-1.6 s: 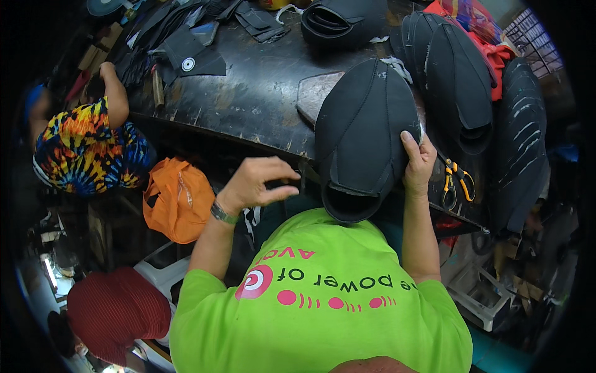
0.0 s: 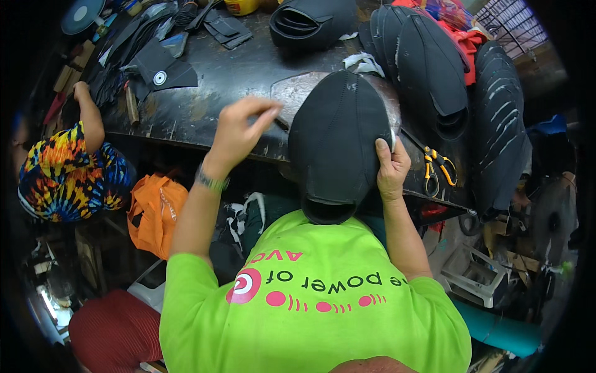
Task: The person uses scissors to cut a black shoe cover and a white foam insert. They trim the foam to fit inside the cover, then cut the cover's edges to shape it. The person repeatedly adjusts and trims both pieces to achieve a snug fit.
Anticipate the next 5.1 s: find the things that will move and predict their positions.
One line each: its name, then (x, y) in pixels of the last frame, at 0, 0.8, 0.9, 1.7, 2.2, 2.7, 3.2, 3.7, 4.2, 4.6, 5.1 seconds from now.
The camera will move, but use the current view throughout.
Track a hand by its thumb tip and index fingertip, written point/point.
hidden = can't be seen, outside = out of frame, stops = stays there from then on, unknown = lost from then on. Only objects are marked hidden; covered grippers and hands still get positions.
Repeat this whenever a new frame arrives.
black shoe upper with white lining: (339, 145) (330, 143) (330, 144) (331, 146) (332, 146) (333, 147) (335, 145) (334, 146) (338, 140) (335, 129) (317, 122)
white lining scraps: (364, 62) (371, 66) (371, 65) (357, 58) (367, 63) (301, 74) (241, 182) hidden hidden hidden hidden
left hand: (272, 113)/(276, 106) (360, 69)/(360, 61) (360, 67)/(359, 60) (288, 95)/(294, 85) (360, 64)/(359, 61) (286, 84)/(285, 81) (241, 210)/(240, 204) (295, 142)/(293, 125) (311, 125)/(315, 97) (316, 117)/(325, 94) (296, 89)/(298, 76)
right hand: (379, 141)/(376, 132) (368, 139)/(372, 148) (368, 138)/(370, 146) (370, 138)/(373, 150) (368, 139)/(368, 146) (371, 139)/(368, 140) (375, 136)/(371, 130) (380, 136)/(375, 127) (375, 160)/(356, 139) (370, 134)/(370, 87) (439, 167)/(445, 155)

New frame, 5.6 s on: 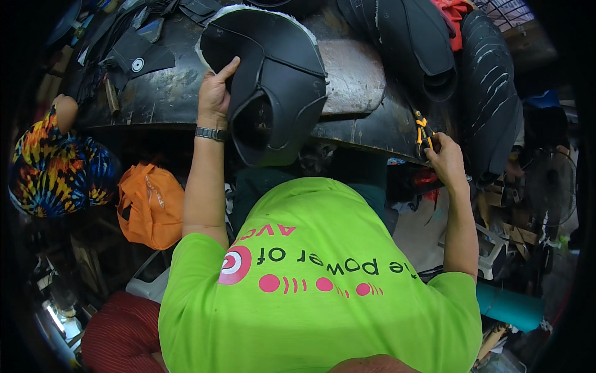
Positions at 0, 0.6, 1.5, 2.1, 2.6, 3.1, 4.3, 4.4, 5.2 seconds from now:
black shoe upper with white lining: (270, 82) (273, 81) (271, 94) (273, 99) (273, 101) (278, 108) (283, 127) (283, 128) (282, 141)
orange and black scissors: (422, 124) (372, 115) (341, 138) (344, 141) (343, 143) (342, 133) (346, 144) (346, 142) (345, 138)
left hand: (235, 61)/(232, 50) (238, 61)/(234, 49) (227, 64)/(221, 51) (227, 63)/(222, 52) (228, 64)/(222, 53) (239, 70)/(235, 55) (260, 84)/(262, 72) (262, 84)/(264, 73) (272, 97)/(276, 86)
right hand: (426, 152)/(433, 141) (372, 146)/(387, 128) (343, 174)/(334, 157) (337, 177)/(346, 163) (340, 179)/(349, 173) (344, 160)/(340, 159) (367, 166)/(343, 171) (367, 162)/(340, 169) (378, 157)/(335, 165)

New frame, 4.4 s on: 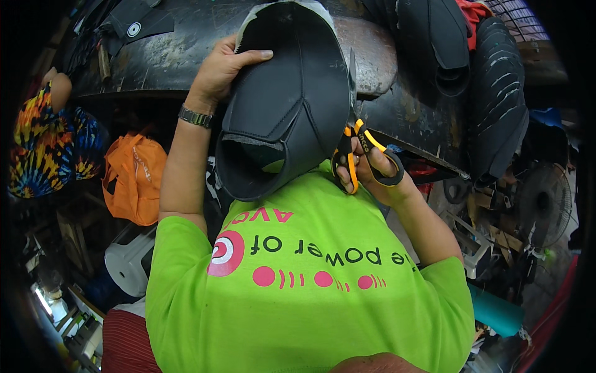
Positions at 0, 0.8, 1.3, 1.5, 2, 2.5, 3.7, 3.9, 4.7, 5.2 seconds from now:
black shoe upper with white lining: (284, 103) (282, 116) (283, 119) (282, 122) (284, 121) (274, 126) (269, 134) (271, 134) (277, 140) (279, 142)
orange and black scissors: (355, 123) (354, 119) (354, 119) (357, 117) (358, 120) (351, 120) (383, 128) (377, 127) (392, 125) (401, 124)
left hand: (267, 54)/(270, 42) (276, 68)/(281, 57) (280, 71)/(285, 60) (280, 75)/(287, 62) (279, 71)/(286, 59) (278, 80)/(288, 65) (282, 96)/(299, 80) (284, 96)/(303, 80) (295, 104)/(319, 90) (298, 108)/(321, 93)
right hand: (373, 147)/(341, 151) (386, 143)/(336, 147) (385, 143)/(327, 149) (387, 151)/(335, 147) (360, 155)/(342, 143) (366, 154)/(341, 148) (404, 164)/(383, 146) (402, 166)/(369, 144) (416, 164)/(397, 148) (416, 161)/(418, 143)

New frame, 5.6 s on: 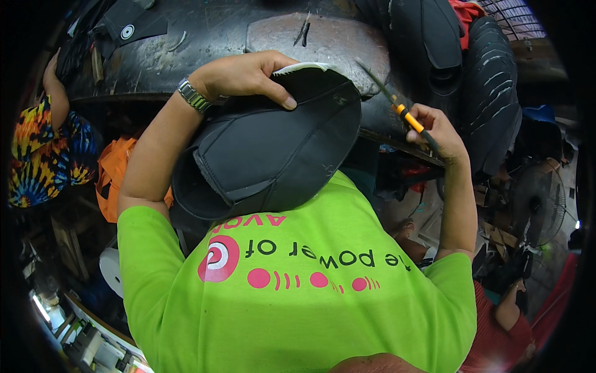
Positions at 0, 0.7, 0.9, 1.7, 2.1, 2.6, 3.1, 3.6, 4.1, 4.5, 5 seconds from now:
black shoe upper with white lining: (272, 145) (277, 144) (263, 117) (262, 73) (259, 70) (266, 65) (274, 55) (280, 51) (287, 56) stops
orange and black scissors: (399, 106) (405, 87) (405, 87) (405, 87) (405, 87) (405, 87) (404, 88) (400, 113) (368, 124) (368, 131) (368, 131)
left hand: (292, 110)/(311, 96) (313, 109)/(378, 67) (299, 80)/(362, 42) (284, 125)/(298, 126) (288, 119)/(292, 106) (290, 110)/(302, 106) (303, 92)/(312, 84) (316, 79)/(325, 74) (326, 85)/(329, 73) (327, 84)/(329, 76) (325, 82)/(328, 80)
right hand: (404, 138)/(414, 128) (340, 120)/(331, 101) (326, 97)/(315, 84) (310, 93)/(296, 104) (329, 87)/(318, 92) (333, 92)/(327, 103) (411, 112)/(420, 99) (400, 146)/(396, 138) (370, 146)/(350, 155) (361, 153)/(353, 161) (365, 153)/(359, 162)

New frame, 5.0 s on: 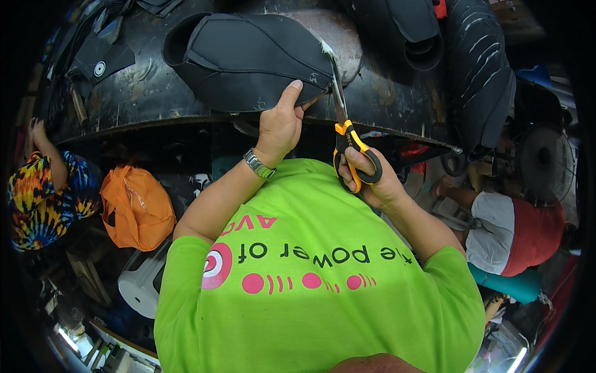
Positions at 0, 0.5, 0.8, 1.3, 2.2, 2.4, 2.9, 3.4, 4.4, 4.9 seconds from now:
black shoe upper with white lining: (250, 62) (248, 63) (248, 63) (240, 68) (227, 79) (224, 76) (224, 77) (222, 82) (217, 86) (211, 90)
orange and black scissors: (343, 124) (340, 126) (341, 126) (338, 136) (323, 125) (337, 122) (326, 123) (309, 119) (298, 114) (299, 120)
left hand: (295, 80)/(297, 77) (291, 85)/(296, 75) (286, 90)/(288, 81) (276, 95)/(275, 80) (266, 108)/(275, 104) (258, 104)/(272, 95) (259, 106)/(268, 103) (258, 111)/(257, 100) (248, 118)/(249, 113) (238, 125)/(253, 120)
right hand: (347, 147)/(343, 156) (351, 148)/(341, 162) (347, 148)/(342, 159) (353, 152)/(342, 169) (334, 143)/(326, 162) (348, 139)/(335, 154) (330, 141)/(335, 153) (324, 131)/(313, 151) (313, 121)/(305, 146) (316, 125)/(304, 152)

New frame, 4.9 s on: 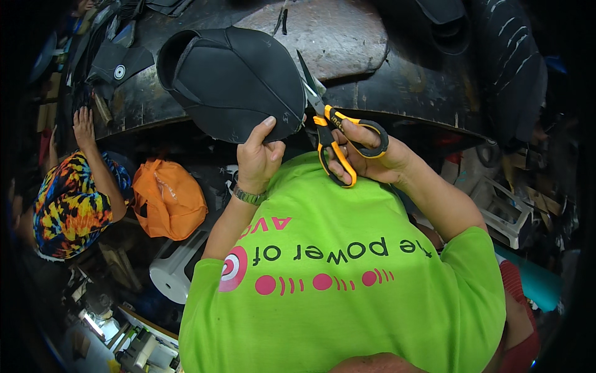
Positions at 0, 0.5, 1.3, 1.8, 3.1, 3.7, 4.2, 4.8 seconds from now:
black shoe upper with white lining: (233, 84) (228, 83) (237, 84) (239, 86) (238, 91) (238, 93) (236, 98) (236, 104)
orange and black scissors: (322, 113) (331, 115) (321, 106) (323, 109) (312, 110) (314, 115) (303, 105) (305, 105)
left hand: (263, 117)/(279, 112) (252, 120)/(272, 119) (263, 128)/(266, 115) (269, 127)/(272, 117) (260, 141)/(264, 132) (258, 142)/(270, 138) (255, 151)/(268, 144) (252, 157)/(269, 145)
right hand: (341, 117)/(330, 145) (354, 123)/(343, 155) (339, 119)/(323, 152) (331, 128)/(330, 146) (318, 132)/(317, 151) (323, 134)/(326, 150) (312, 116)/(313, 143) (312, 124)/(322, 140)

